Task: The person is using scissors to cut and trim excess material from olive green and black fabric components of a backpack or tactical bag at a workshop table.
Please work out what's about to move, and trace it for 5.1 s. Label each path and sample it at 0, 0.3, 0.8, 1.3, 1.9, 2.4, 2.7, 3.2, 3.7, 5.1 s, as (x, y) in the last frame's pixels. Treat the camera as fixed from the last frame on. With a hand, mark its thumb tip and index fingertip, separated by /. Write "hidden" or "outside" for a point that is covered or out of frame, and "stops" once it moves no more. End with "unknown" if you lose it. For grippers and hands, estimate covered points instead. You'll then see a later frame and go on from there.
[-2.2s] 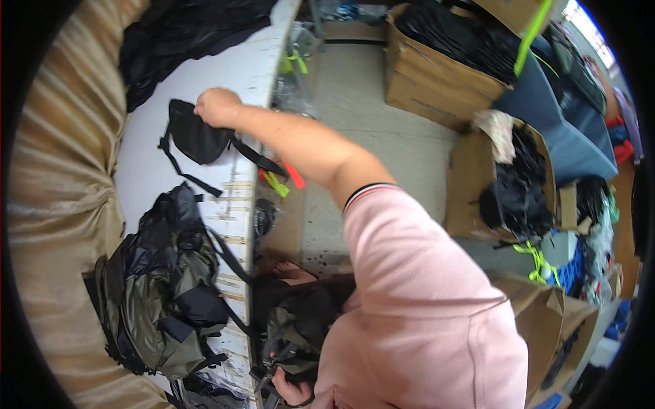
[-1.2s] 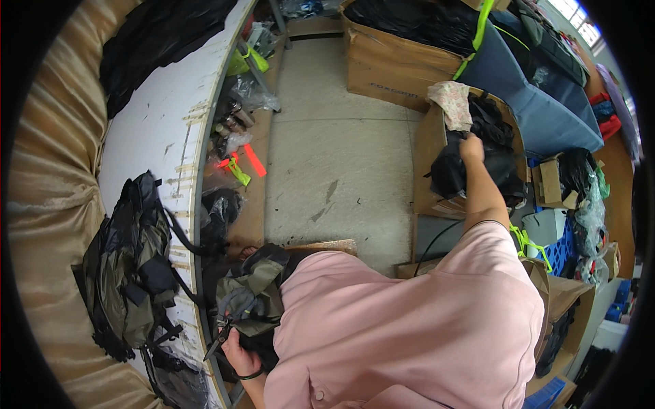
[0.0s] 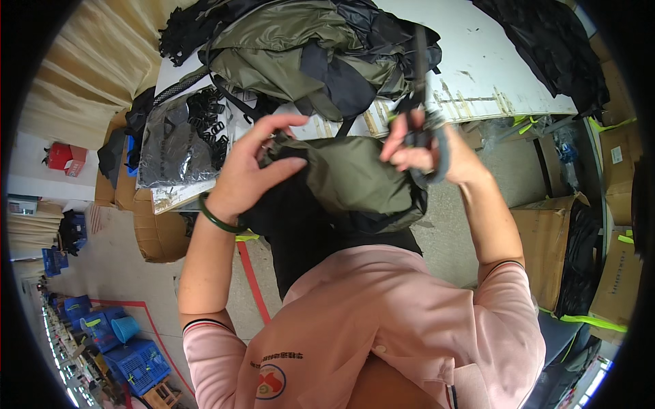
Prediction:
large scissors with wrapped handles: (422, 112) (406, 161) hidden (443, 210) (407, 227) (391, 161) (528, 113) (471, 140) (401, 148) (405, 207)
olive and black fabric bag panel: (343, 182) (323, 183) (305, 208) (337, 229) (336, 225) (264, 202) (287, 214) (342, 199) (326, 206) (324, 187)
left hand: (300, 169)/(306, 128) (275, 155)/(275, 109) (148, 356)/(124, 330) (305, 192)/(310, 178) (319, 169)/(319, 163) (146, 178)/(137, 174) (118, 236)/(113, 233) (253, 200)/(252, 194) (260, 208)/(262, 195) (368, 224)/(373, 216)
right hand: (395, 167)/(393, 144) (397, 195)/(407, 171) (535, 16)/(558, 14) (449, 243)/(444, 223) (404, 242)/(407, 228) (364, 194)/(377, 181) (474, 145)/(490, 128) (447, 155)/(459, 149) (400, 151)/(399, 141) (412, 217)/(408, 206)

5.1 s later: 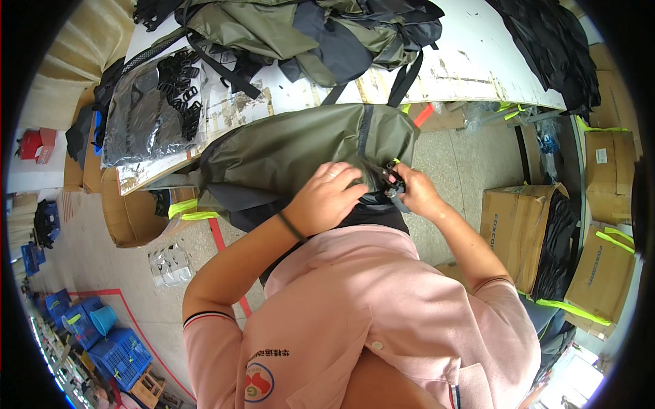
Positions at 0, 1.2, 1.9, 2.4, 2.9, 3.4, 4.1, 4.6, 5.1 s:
large scissors with wrapped handles: (392, 182) (437, 150) (447, 141) (438, 148) (432, 147) (438, 149) (424, 151) (391, 99) (371, 33)
olive and black fabric bag panel: (307, 158) (313, 177) (304, 182) (310, 178) (295, 192) (304, 188) (305, 191) (191, 231) (97, 231)
left hand: (356, 199)/(363, 191) (262, 234)/(259, 226) (286, 252)/(285, 241) (288, 229)/(298, 217) (274, 297)/(270, 293) (274, 234)/(266, 216) (275, 217)/(275, 213) (80, 263)/(80, 258) (111, 198)/(112, 195)
right hand: (399, 193)/(396, 181) (417, 162)/(426, 156) (428, 148)/(436, 144) (423, 158)/(432, 155) (416, 158)/(423, 153) (421, 161)/(428, 156) (413, 161)/(420, 154) (377, 106)/(389, 91) (349, 39)/(362, 35)

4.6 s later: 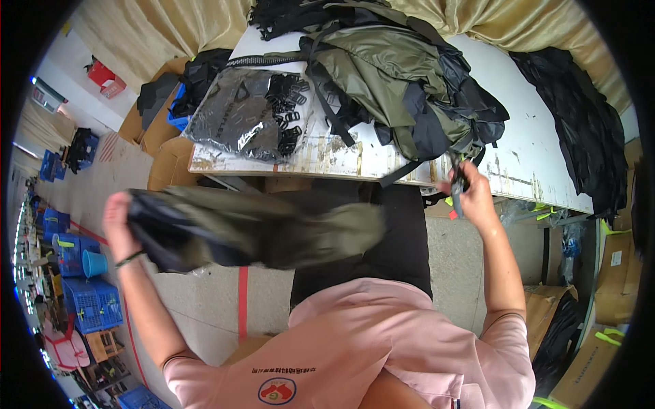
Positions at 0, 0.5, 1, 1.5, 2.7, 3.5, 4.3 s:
large scissors with wrapped handles: (456, 182) (455, 123) (449, 43) outside (480, 246) (589, 185) hidden
olive and black fabric bag panel: (246, 230) (146, 185) hidden hidden hidden hidden hidden
olive and black fabric bag panel: hidden hidden (424, 34) outside (396, 221) (467, 207) (377, 240)
left hand: (123, 200)/(125, 196) (174, 164)/(174, 162) (183, 127)/(181, 121) (342, 26)/outside (361, 168)/(369, 140) (249, 200)/(244, 186) (307, 234)/(304, 228)
right hand: (444, 185)/(457, 175) (438, 123)/(447, 122) (449, 56)/(456, 50) outside (469, 260)/(471, 252) (572, 181)/(577, 175) (442, 230)/(443, 230)

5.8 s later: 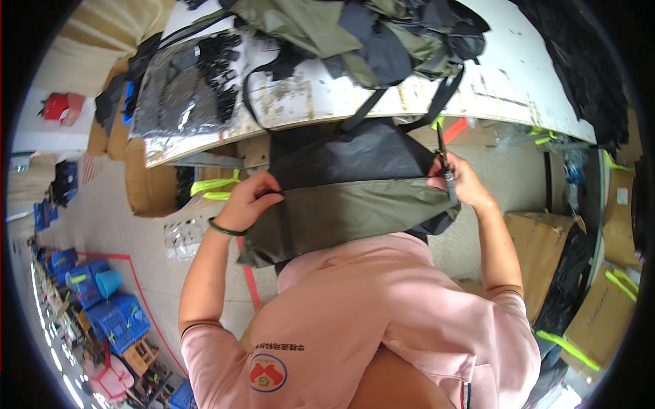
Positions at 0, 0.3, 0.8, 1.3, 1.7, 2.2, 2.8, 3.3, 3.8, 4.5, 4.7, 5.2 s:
large scissors with wrapped handles: (445, 169) (440, 174) (459, 189) (461, 200) (461, 201) (461, 204) (441, 196) (448, 182) (357, 185) (346, 191) (346, 192) (375, 175)
olive and black fabric bag panel: (348, 199) (361, 196) (340, 183) (339, 184) (336, 186) (332, 188) (327, 191) (343, 205) (321, 214) (320, 221) (319, 221) (321, 216)
left hand: (279, 201)/(275, 194) (317, 187)/(316, 171) (421, 211)/(418, 203) (424, 210)/(419, 203) unknown
right hand: (428, 184)/(435, 173) (424, 193)/(428, 181) (444, 206)/(457, 191) (476, 221)/(491, 195) (474, 220)/(488, 196) (479, 220)/(489, 200) (434, 217)/(439, 199) (437, 195)/(447, 180) (372, 213)/(379, 174) (358, 217)/(366, 181) (359, 214)/(369, 184) (374, 202)/(386, 171)

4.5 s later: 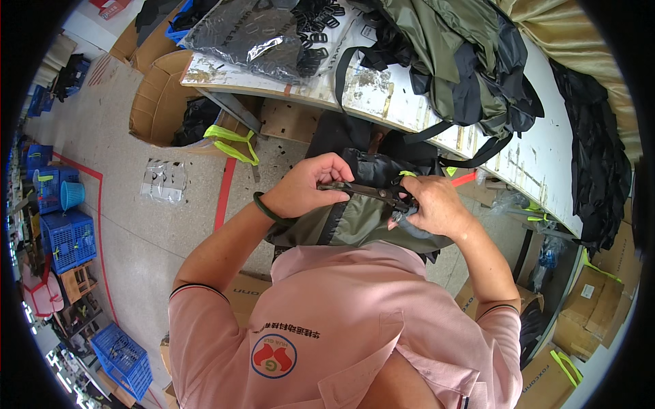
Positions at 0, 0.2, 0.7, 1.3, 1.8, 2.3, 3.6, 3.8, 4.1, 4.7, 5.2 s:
large scissors with wrapped handles: (391, 196) (390, 197) (422, 193) (458, 217) (532, 222) (500, 173) (417, 119) (420, 125) (412, 144) (423, 164) (413, 170)
olive and black fabric bag panel: (363, 215) (362, 214) (368, 211) (358, 195) (386, 216) (398, 176) (377, 187) (377, 188) (384, 200) stops
left hand: (345, 201)/(349, 181) (344, 202)/(343, 187) (341, 197)/(333, 184) (311, 178)/(304, 154) (265, 173)/(263, 157) (291, 91)/(284, 87) (296, 125)/(307, 107) (312, 130)/(321, 114) (353, 173)/(351, 154) (359, 187)/(359, 174) (361, 186)/(362, 173)
right hand: (394, 224)/(412, 195) (395, 221)/(413, 199) (411, 216)/(431, 194) (447, 228)/(459, 217) (506, 238)/(519, 231) (491, 182)/(500, 178) (386, 156)/(396, 139) (388, 160)/(398, 145) (384, 167)/(393, 155) (434, 200)/(453, 164) (428, 200)/(444, 169)

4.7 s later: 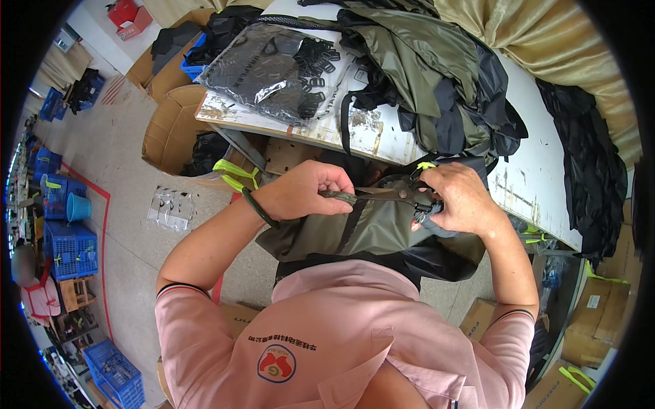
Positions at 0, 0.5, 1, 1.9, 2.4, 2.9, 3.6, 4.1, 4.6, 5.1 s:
large scissors with wrapped handles: (406, 192) (398, 199) (430, 205) (430, 238) (450, 243) (459, 230) (462, 224) (461, 91) (550, 180) (486, 279)
olive and black fabric bag panel: (374, 227) (372, 228) (373, 220) (390, 207) (389, 206) (378, 218) (325, 203) (153, 131) hidden hidden
olive and black fabric bag panel: (425, 66) (425, 66) (425, 66) (425, 66) (425, 66) (425, 66) (425, 66) (411, 47) (492, 57) (437, 187)
left hand: (349, 213)/(349, 203) (351, 213)/(352, 202) (344, 201)/(342, 190) (359, 247)/(375, 237) (330, 216)/(341, 197) (321, 188)/(320, 199) (220, 146)/(228, 148) (132, 101)/(123, 100) (335, 43)/(333, 10) (281, 194)/(299, 187)
right hand: (417, 224)/(434, 190) (413, 224)/(426, 195) (420, 224)/(438, 201) (429, 250)/(434, 236) (449, 248)/(453, 235) (459, 243)/(460, 229) (451, 225)/(457, 220) (460, 101)/(474, 94) (510, 182)/(529, 177) (469, 292)/(478, 284)

